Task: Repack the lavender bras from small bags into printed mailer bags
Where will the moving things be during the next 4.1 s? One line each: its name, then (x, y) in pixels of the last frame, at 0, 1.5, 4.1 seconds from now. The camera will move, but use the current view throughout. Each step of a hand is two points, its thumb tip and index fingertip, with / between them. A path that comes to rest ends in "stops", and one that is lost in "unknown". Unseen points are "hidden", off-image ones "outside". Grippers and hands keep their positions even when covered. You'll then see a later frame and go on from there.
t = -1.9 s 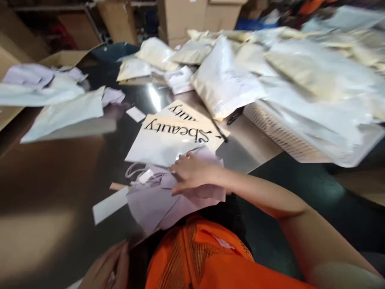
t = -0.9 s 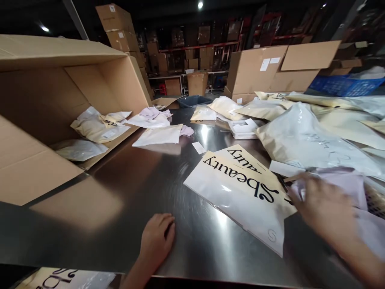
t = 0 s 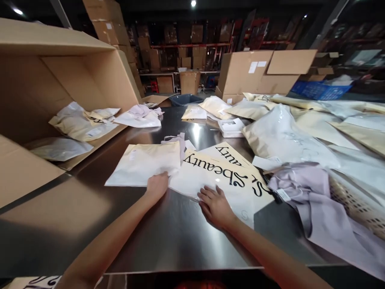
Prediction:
small cream and white plastic bag: (146, 164) (152, 237) (165, 228)
lavender bra: (179, 144) (190, 186) (221, 249)
right hand: (202, 202)/(197, 196) (201, 271)/(195, 284) (225, 268)/(203, 266)

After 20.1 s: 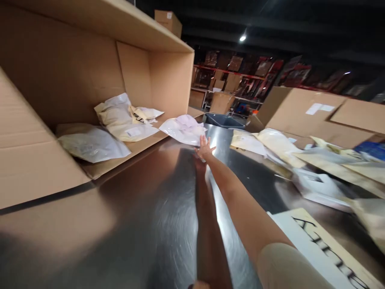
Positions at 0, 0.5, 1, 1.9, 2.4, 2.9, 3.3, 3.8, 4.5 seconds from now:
small cream and white plastic bag: (182, 133) (192, 196) outside hidden hidden hidden hidden hidden hidden
right hand: (195, 150)/(198, 143) (197, 230)/(198, 233) outside outside outside unknown

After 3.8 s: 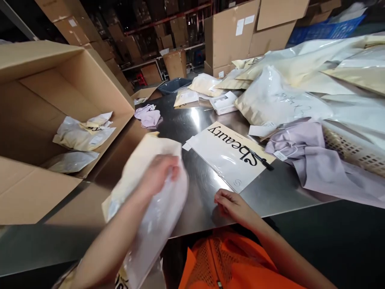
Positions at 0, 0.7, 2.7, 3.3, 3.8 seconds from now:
small cream and white plastic bag: (150, 201) (187, 183) (132, 195) (110, 194) (110, 194)
lavender bra: hidden hidden (205, 175) (200, 184) (201, 177)
left hand: (175, 153)/(174, 174) (192, 216)/(194, 216) (102, 190)/(101, 199) (198, 189)/(202, 181) (140, 173)/(145, 172)
right hand: (214, 193)/(218, 203) (220, 194)/(223, 204) (207, 165)/(209, 168) (211, 174)/(213, 172) (270, 164)/(279, 164)

